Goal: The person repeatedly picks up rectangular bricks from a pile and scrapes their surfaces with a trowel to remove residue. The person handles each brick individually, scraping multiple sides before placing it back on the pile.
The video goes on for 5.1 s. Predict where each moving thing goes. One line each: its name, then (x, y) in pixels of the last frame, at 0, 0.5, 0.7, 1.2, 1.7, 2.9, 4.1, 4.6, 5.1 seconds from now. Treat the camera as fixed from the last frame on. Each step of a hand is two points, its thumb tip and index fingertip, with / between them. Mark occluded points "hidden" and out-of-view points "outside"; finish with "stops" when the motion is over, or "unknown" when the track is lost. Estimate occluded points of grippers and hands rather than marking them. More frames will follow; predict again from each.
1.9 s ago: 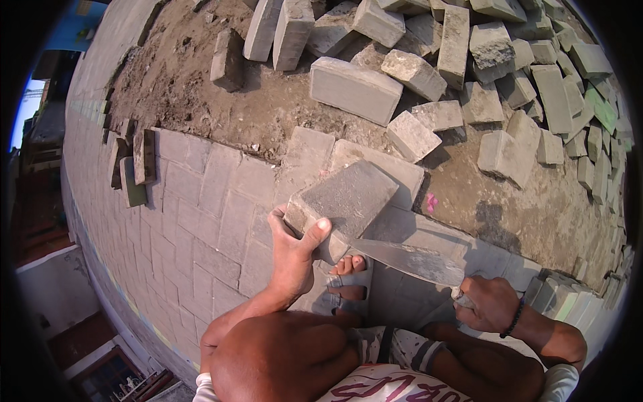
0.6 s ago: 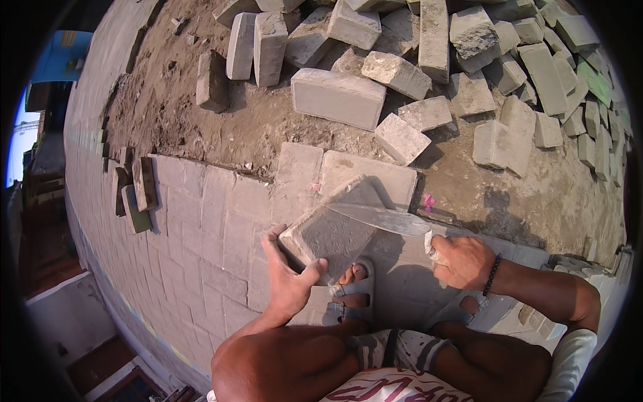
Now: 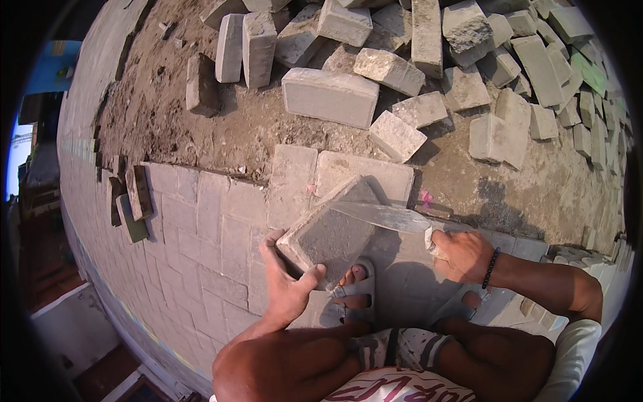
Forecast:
steel trowel with wooden handle: (397, 219) (407, 218) (403, 207) (442, 190) (447, 132) (439, 161) (415, 200) (410, 192) (430, 187)
gray rectangular paving brick: (330, 229) (325, 212) (327, 211) (364, 194) (376, 181) (343, 214) (343, 227) (334, 226) (333, 192)
left hand: (321, 268)/(284, 232) (326, 232)/(274, 198) (337, 235)/(289, 191) (391, 234)/(329, 194) (393, 211)/(344, 177) (354, 245)/(313, 210) (348, 260)/(312, 228) (349, 249)/(319, 217) (337, 217)/(319, 182)
right hand: (443, 259)/(441, 237) (451, 267)/(458, 246) (449, 265)/(454, 243) (471, 266)/(478, 243) (491, 207)/(495, 184) (460, 235)/(465, 210) (428, 258)/(433, 244) (433, 248)/(432, 236) (447, 252)/(449, 235)

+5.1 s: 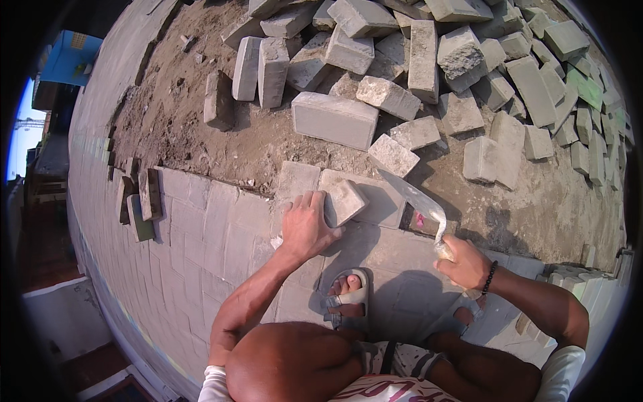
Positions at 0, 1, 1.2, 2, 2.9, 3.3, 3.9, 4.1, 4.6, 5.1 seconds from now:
steel trowel with wooden handle: (422, 204) (360, 223) (446, 128) (387, 236) (573, 365) hidden (594, 265) (585, 245) (556, 231) (545, 235)
gray rectangular paving brick: (334, 206) (330, 220) (330, 220) (335, 218) (532, 267) (519, 304) stops
left hand: (335, 229)/(321, 196) (255, 226)/(244, 220) (335, 240)/(318, 202) (317, 212)/(344, 214) (542, 263)/(536, 230) (518, 316)/(503, 298) (459, 237)/(478, 206) (382, 150)/(380, 115) (301, 76)/(258, 61) (265, 67)/(238, 66)
right hand: (437, 264)/(440, 249) (420, 232)/(413, 215) (476, 185)/(477, 162) (436, 262)/(439, 245) (551, 361)/(553, 360) (556, 361)/(559, 358) (558, 302)/(564, 292) (554, 294)/(566, 280) (536, 284)/(541, 271) (528, 289)/(534, 281)

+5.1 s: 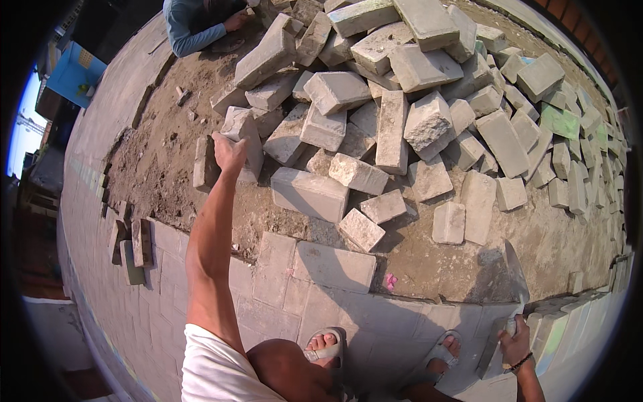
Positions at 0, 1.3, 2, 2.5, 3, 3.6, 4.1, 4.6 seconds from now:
steel trowel with wooden handle: (517, 281) (328, 251) (329, 239) (341, 291) (324, 273) (290, 249) (265, 261) (272, 260)
gray rectangular paving brick with mortar residue: (244, 141) (285, 251) (290, 249) (244, 248) (207, 279) (201, 286) stops
left hand: (246, 139)/(222, 137) (289, 264)/(273, 236) (289, 267)/(274, 236) (247, 252)/(226, 227) (210, 276)/(192, 264) (208, 281)/(191, 278) stops
right hand: (502, 333)/(508, 325) (343, 302)/(347, 287) (339, 284)/(344, 278) (367, 319)/(373, 314) (351, 306)/(357, 300) (305, 278)/(313, 279) (282, 286)/(294, 290) (284, 268)/(299, 269)

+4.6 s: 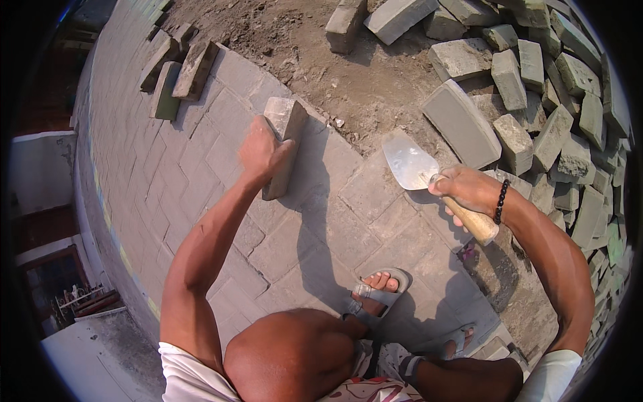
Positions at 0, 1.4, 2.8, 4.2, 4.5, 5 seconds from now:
steel trowel with wooden handle: (415, 168) (386, 197) (478, 243) (491, 196) (426, 239) (494, 204)
gray rectangular paving brick with mortar residue: (282, 145) (290, 137) (279, 144) (410, 195) (432, 192) (430, 195)
left hand: (288, 142)/(265, 128) (296, 134)/(276, 120) (287, 138)/(268, 115) (376, 233)/(363, 194) (393, 236)/(382, 201) (404, 236)/(388, 203)
right hand: (431, 187)/(436, 195) (431, 236)/(422, 210) (465, 288)/(478, 269) (473, 261)/(484, 235) (458, 288)/(466, 260) (490, 274)/(503, 244)

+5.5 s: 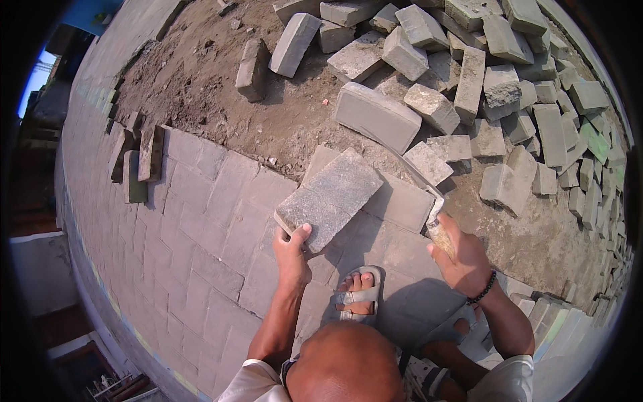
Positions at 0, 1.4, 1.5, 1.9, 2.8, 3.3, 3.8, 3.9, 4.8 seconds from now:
steel trowel with wooden handle: (417, 176) (379, 162) (383, 156) (434, 140) (417, 138) (404, 181) (390, 181) (385, 186) (374, 210)
gray rectangular paving brick with mortar residue: (330, 200) (336, 175) (350, 170) (380, 144) (377, 145) (352, 192) (343, 222) (342, 224) (348, 215)
left hand: (309, 226)/(300, 217) (354, 219)/(308, 173) (371, 211)/(313, 157) (389, 184)/(337, 123) (383, 188)/(338, 132) (351, 222)/(332, 173) (337, 225)/(335, 207) (335, 221)/(334, 207) (330, 210)/(349, 210)
right hand: (431, 251)/(438, 218) (384, 226)/(390, 198) (390, 222)/(395, 198) (433, 221)/(440, 189) (447, 203)/(448, 169) (413, 228)/(417, 199) (414, 233)/(413, 202) (416, 245)/(412, 211) (434, 251)/(420, 223)

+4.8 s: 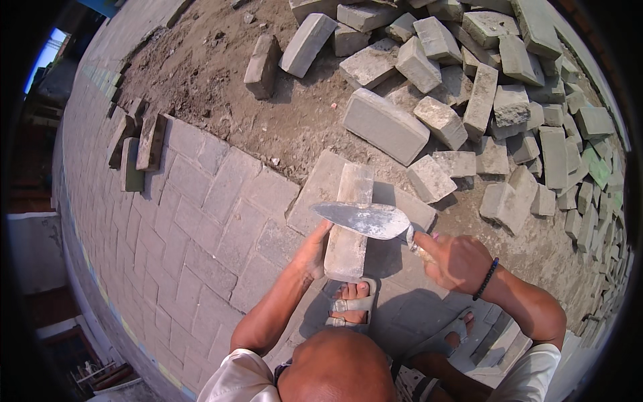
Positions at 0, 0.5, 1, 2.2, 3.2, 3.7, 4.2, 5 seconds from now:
steel trowel with wooden handle: (377, 220) (419, 157) (401, 222) (428, 213) (377, 208) (425, 179) (435, 184) (480, 179)
gray rectangular paving brick with mortar residue: (350, 223) (359, 215) (355, 220) (339, 218) (322, 215) (371, 221) (390, 224) (383, 212)
left hand: (332, 217)/(350, 217) (332, 206)/(365, 211) (332, 209)/(361, 214) (327, 215)/(356, 220) (318, 215)/(348, 208) (343, 215)/(369, 215) (378, 206)/(381, 205) (357, 184)/(376, 186)
right hand: (433, 266)/(422, 237) (451, 204)/(445, 179) (452, 263)/(445, 232) (424, 265)/(431, 233) (379, 259)/(387, 236) (417, 254)/(418, 229) (420, 257)/(423, 227) (447, 246)/(452, 228)

